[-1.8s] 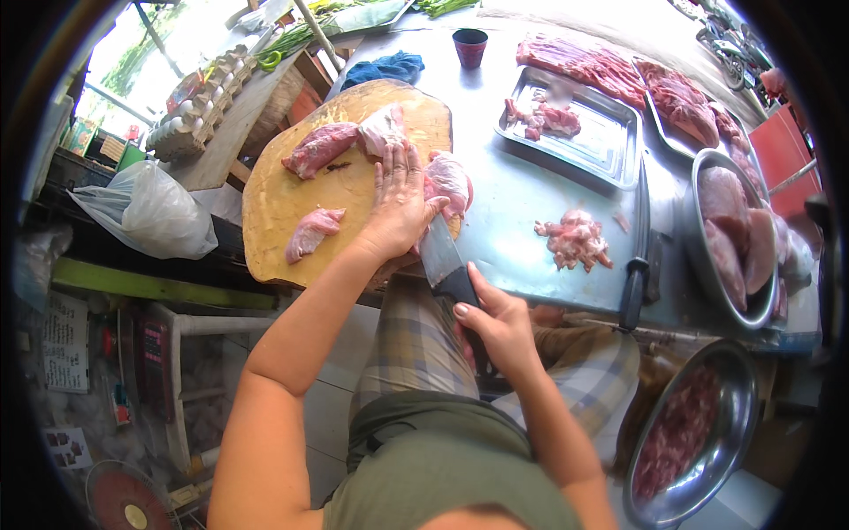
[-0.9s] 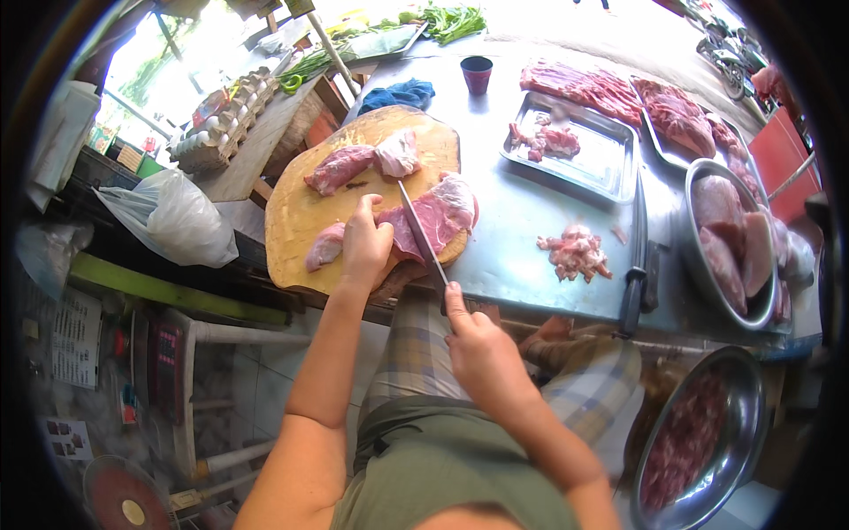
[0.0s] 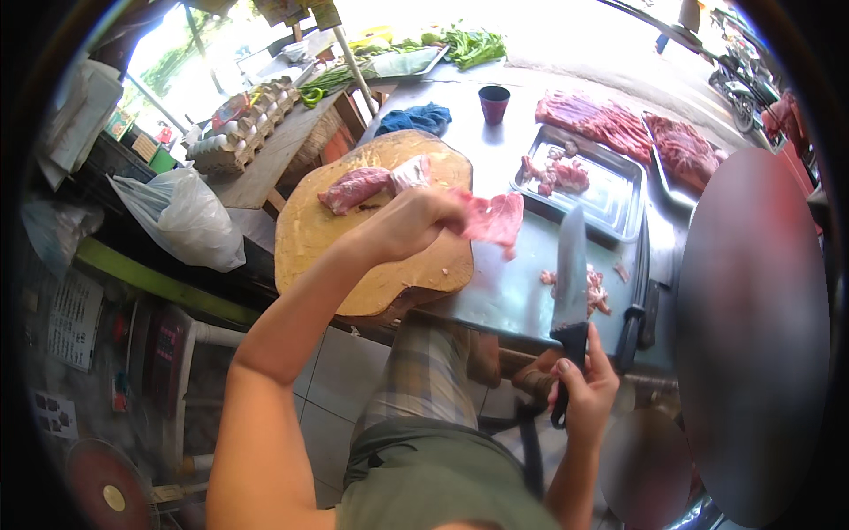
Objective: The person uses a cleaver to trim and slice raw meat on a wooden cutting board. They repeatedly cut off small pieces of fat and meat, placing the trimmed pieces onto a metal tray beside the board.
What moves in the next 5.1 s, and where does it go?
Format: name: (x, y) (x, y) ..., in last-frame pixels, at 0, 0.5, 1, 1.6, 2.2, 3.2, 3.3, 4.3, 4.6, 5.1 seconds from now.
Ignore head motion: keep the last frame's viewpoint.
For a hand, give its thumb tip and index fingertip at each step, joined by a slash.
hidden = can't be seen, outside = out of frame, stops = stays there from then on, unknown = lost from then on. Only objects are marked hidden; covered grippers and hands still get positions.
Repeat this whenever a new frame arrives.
large black-handled knife: (572, 302) (471, 306) (463, 309) (450, 290) (442, 302) (441, 284) (445, 283) (430, 289) (429, 276) (448, 279)
flat pink slab of meat: (491, 220) (440, 245) (446, 245) (453, 245) hidden (443, 247) (442, 248) (441, 246) (448, 243) (451, 243)
left hand: (444, 229)/(459, 227) (445, 238)/(423, 194) unknown
right hand: (562, 361)/(588, 322) (478, 372)/(494, 325) (472, 378)/(486, 331) (458, 340)/(469, 300) (450, 351)/(461, 310) (462, 377)/(468, 324) (464, 375)/(475, 321) (447, 366)/(453, 316) (450, 359)/(450, 313) (469, 352)/(472, 305)

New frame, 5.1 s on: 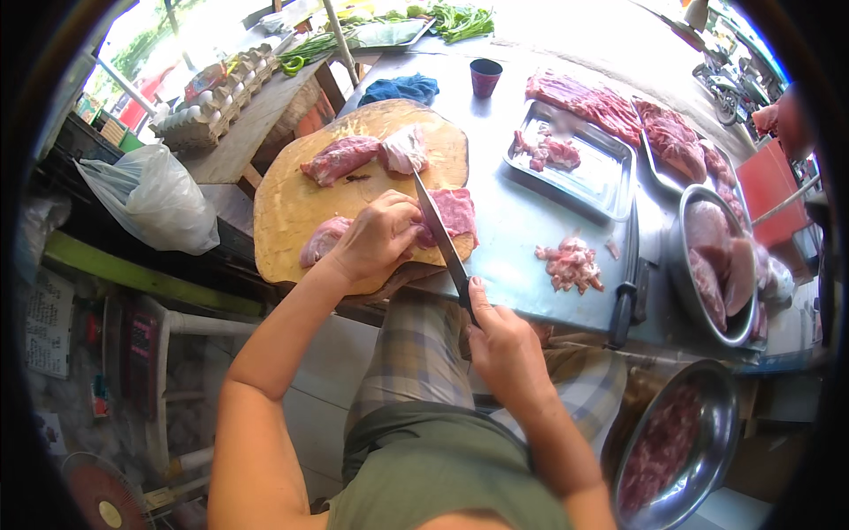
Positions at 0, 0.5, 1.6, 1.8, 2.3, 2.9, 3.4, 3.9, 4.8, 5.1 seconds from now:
large black-handled knife: (450, 254) (444, 247) (455, 234) (469, 251) (464, 239) (547, 294) (578, 319) (573, 304) (456, 264) (458, 260)
bunch of dark red meat strips: hidden (403, 249) (410, 242) (411, 240) (398, 241) (396, 234) (586, 174) stops
left hand: (418, 229)/(417, 221) (403, 237)/(402, 228) (427, 227)/(425, 222) (414, 224)/(414, 219) (391, 232)/(396, 215) (381, 229)/(395, 211) (553, 133)/(545, 121) (442, 197)/(431, 186) (408, 235)/(408, 227) (413, 240)/(410, 233)
right hand: (473, 330)/(476, 281) (472, 322)/(472, 272) (480, 301)/(479, 258) (498, 319)/(494, 274) (499, 307)/(490, 262) (540, 370)/(564, 323) (571, 385)/(591, 347) (569, 371)/(589, 331) (498, 336)/(486, 286) (501, 322)/(484, 273)

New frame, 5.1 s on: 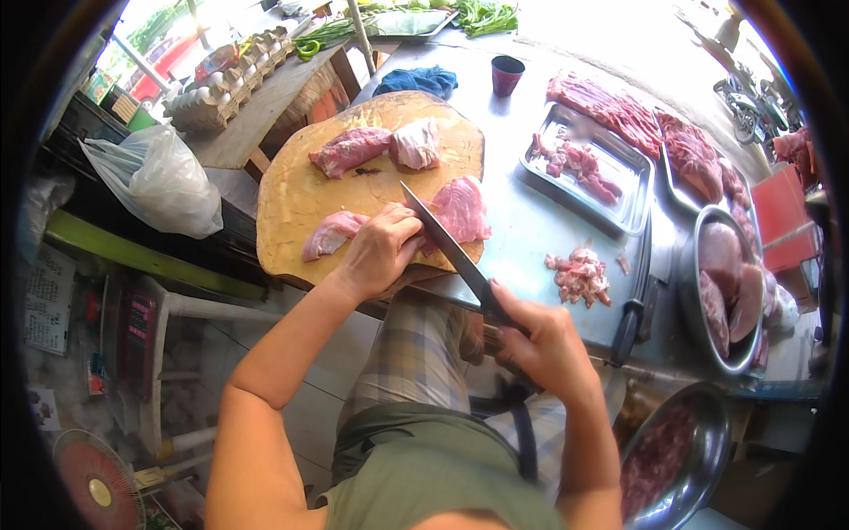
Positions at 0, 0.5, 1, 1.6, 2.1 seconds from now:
large black-handled knife: (466, 266) (476, 256) (446, 227) (488, 288) (596, 319)
small pink meat trimmings: hidden (421, 246) (393, 213) (414, 245) (555, 146)
left hand: (420, 240)/(418, 233) (425, 233)/(423, 226) (437, 240)/(434, 234) (394, 254)/(402, 237) (556, 146)/(559, 136)
right hand: (505, 333)/(492, 282) (500, 339)/(503, 282) (478, 308)/(474, 260) (523, 384)/(526, 331) (581, 390)/(608, 349)

